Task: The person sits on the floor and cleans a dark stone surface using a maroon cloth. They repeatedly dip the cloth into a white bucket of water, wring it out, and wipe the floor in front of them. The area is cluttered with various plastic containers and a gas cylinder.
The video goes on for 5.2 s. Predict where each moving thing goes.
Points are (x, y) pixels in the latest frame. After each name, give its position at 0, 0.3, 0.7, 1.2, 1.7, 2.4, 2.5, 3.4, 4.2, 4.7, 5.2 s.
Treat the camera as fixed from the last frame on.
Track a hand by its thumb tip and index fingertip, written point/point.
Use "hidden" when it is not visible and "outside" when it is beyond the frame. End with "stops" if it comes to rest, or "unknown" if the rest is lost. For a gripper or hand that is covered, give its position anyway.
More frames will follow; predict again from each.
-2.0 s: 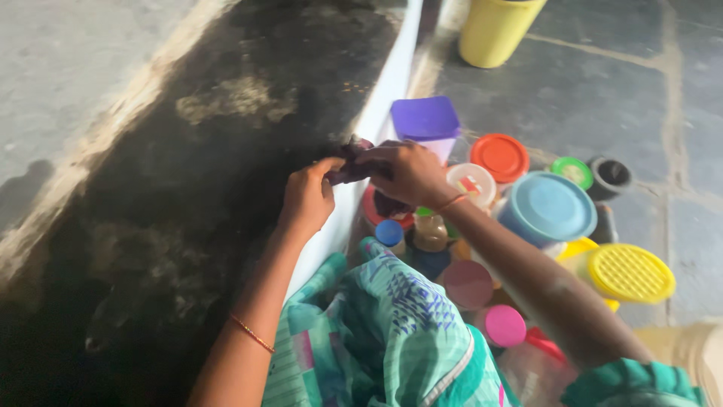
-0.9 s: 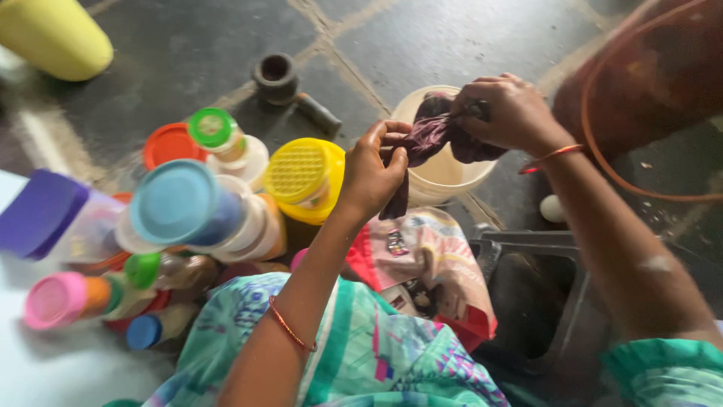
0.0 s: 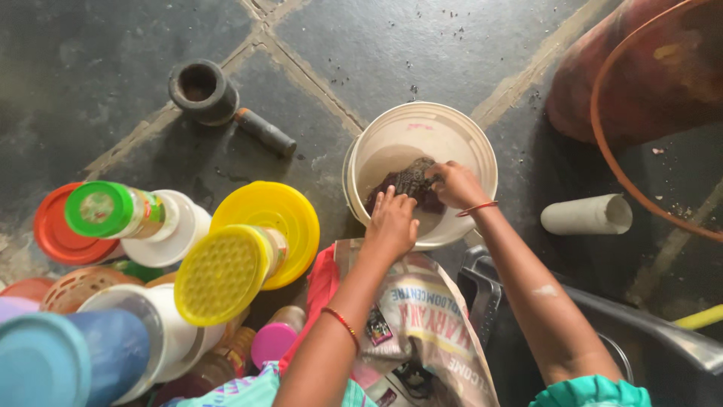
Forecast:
maroon patterned cloth: (411, 187) (403, 189) (412, 198) (392, 192) (384, 186) (419, 170) (408, 174) (397, 171) (402, 181) (414, 177) (412, 171)
left hand: (419, 222)/(412, 202) (440, 231)/(408, 231) (420, 251)/(417, 252) (411, 220)/(398, 215) (393, 206)/(393, 193) (397, 195)/(392, 181) (393, 190)/(393, 187) (395, 198)/(388, 151) (389, 184)/(386, 157) (408, 196)/(391, 139) (414, 185)/(398, 159)
right hand: (437, 186)/(429, 175) (425, 202)/(410, 182) (416, 228)/(405, 215) (404, 194)/(400, 182) (386, 210)/(387, 195) (430, 135)/(425, 131) (419, 154)/(413, 146) (391, 180)/(389, 171) (420, 193)/(421, 168) (417, 186)/(428, 165) (418, 180)/(422, 149)

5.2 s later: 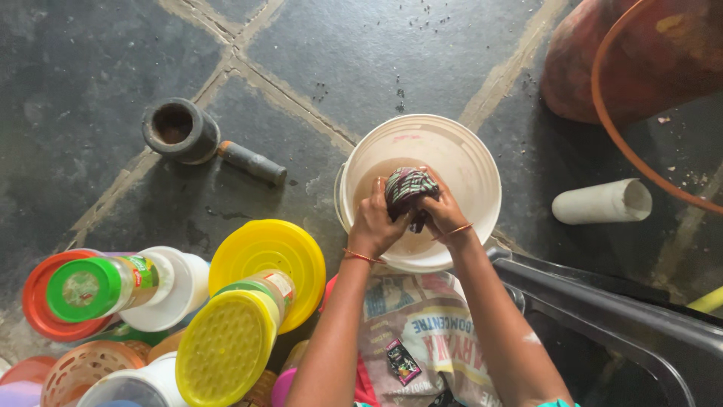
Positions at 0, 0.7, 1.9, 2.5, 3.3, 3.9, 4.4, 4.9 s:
maroon patterned cloth: (409, 192) (410, 184) (436, 165) (421, 184) hidden hidden (384, 263) outside
left hand: (413, 209)/(391, 181) (393, 179)/(380, 165) (383, 108)/(422, 109) (429, 138)/(416, 139) (413, 159)/(412, 174) (413, 167)/(407, 180) (385, 270)/(349, 236) outside
right hand: (416, 201)/(415, 165) (413, 209)/(396, 198) (444, 192)/(415, 185) (405, 210)/(405, 212) (393, 227)/(406, 228) (387, 234)/(403, 219) (397, 293)/(403, 267) outside

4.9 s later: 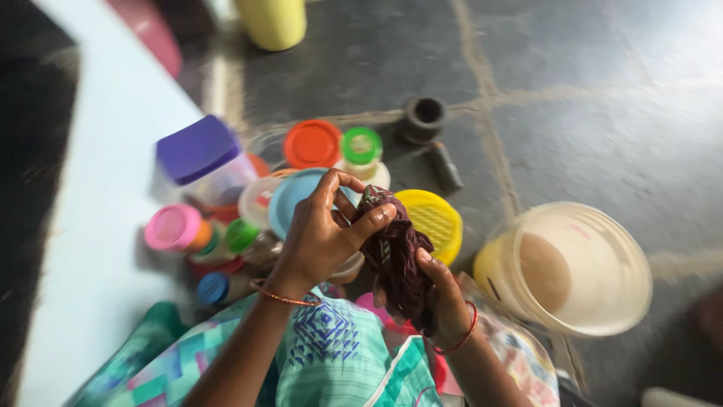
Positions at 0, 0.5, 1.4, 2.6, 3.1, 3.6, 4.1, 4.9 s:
maroon patterned cloth: (398, 258) (201, 342) outside outside outside outside outside outside
left hand: (389, 212)/(364, 190) (144, 312)/(134, 294) outside outside outside outside outside outside
right hand: (424, 249)/(382, 248) (233, 312)/(204, 330) (29, 400)/(34, 392) outside outside outside outside outside

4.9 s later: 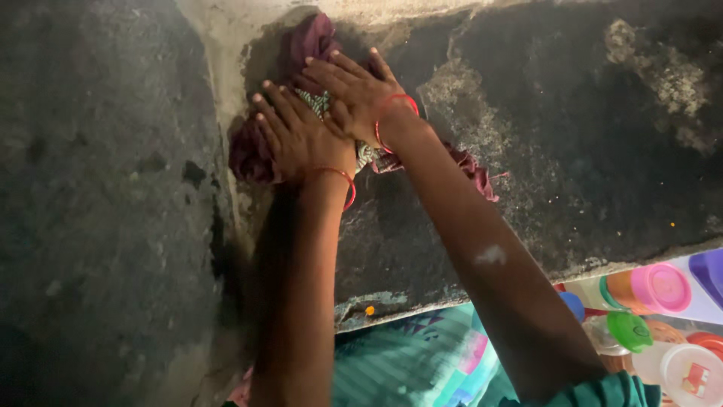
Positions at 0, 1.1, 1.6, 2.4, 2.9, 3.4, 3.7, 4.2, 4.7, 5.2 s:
maroon patterned cloth: (333, 113) (489, 100) (513, 129) (615, 71) (453, 172) (436, 161) (387, 204) (370, 226) (356, 138) (347, 91)
left hand: (330, 116)/(279, 86) (496, 79)/(482, 37) (516, 131)/(507, 89) outside (459, 161)/(440, 114) (437, 157)/(419, 112) (388, 206)/(362, 164) (377, 225)/(345, 183) (368, 121)/(328, 86) (361, 65)/(322, 29)
right hand: (336, 109)/(305, 75) (523, 59)/(544, 21) (544, 114)/(579, 86) outside (534, 180)/(556, 138) (460, 177)/(478, 131) (395, 212)/(389, 166) (376, 233)/(363, 191) (376, 131)/(366, 91) (375, 75)/(368, 40)

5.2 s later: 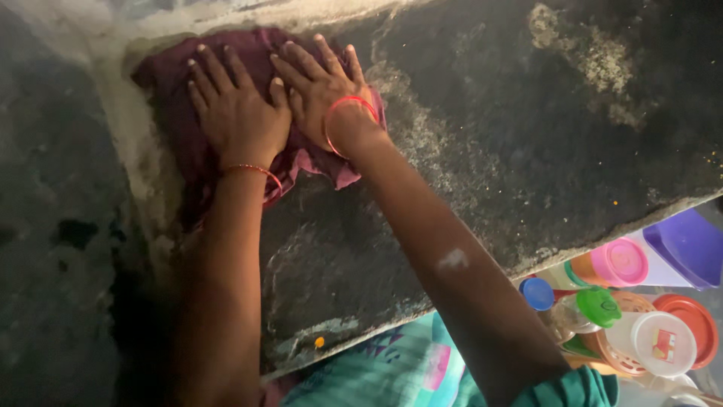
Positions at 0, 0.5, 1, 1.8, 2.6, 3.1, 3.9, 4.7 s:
maroon patterned cloth: (265, 113) (390, 62) (464, 70) (412, 206) (443, 100) (438, 36) (493, 59) (583, 120)
left hand: (277, 82)/(225, 47) (418, 42)/(389, 2) (498, 70)/(489, 21) (448, 224)/(436, 169) (478, 85)/(458, 32) (470, 20)/outside (527, 62)/(534, 14) (598, 151)/(626, 99)
right hand: (291, 94)/(278, 55) (425, 44)/outside (513, 74)/(525, 33) (452, 226)/(456, 176) (486, 86)/(495, 42) (482, 16)/outside (536, 60)/(552, 16) (613, 148)/(640, 103)

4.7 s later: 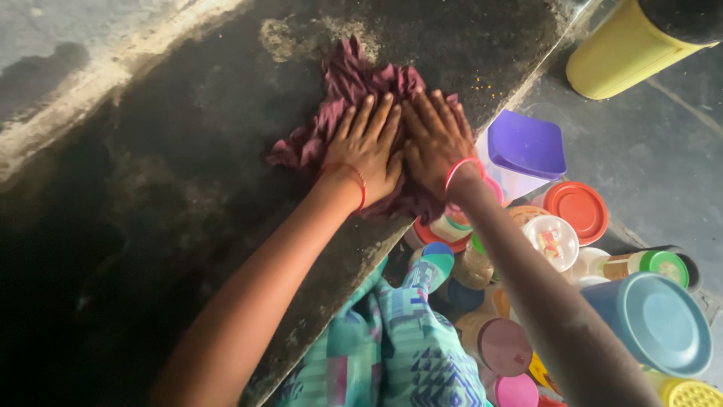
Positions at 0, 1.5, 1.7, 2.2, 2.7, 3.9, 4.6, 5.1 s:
maroon patterned cloth: (373, 136) (325, 186) (308, 156) (328, 49) outside (502, 42) (498, 96) (428, 194)
left hand: (398, 157)/(392, 105) (269, 186)/(245, 142) (275, 153)/(240, 111) (312, 45)/(267, 13) (335, 40)/(289, 10) (332, 43)/(294, 13) (336, 43)/(309, 9) (447, 127)/(437, 105)
right hand: (410, 146)/(407, 101) (270, 232)/(255, 205) (261, 188)/(240, 150) (280, 55)/(268, 16) outside (496, 21)/outside (513, 73)/(517, 75) (440, 155)/(447, 151)

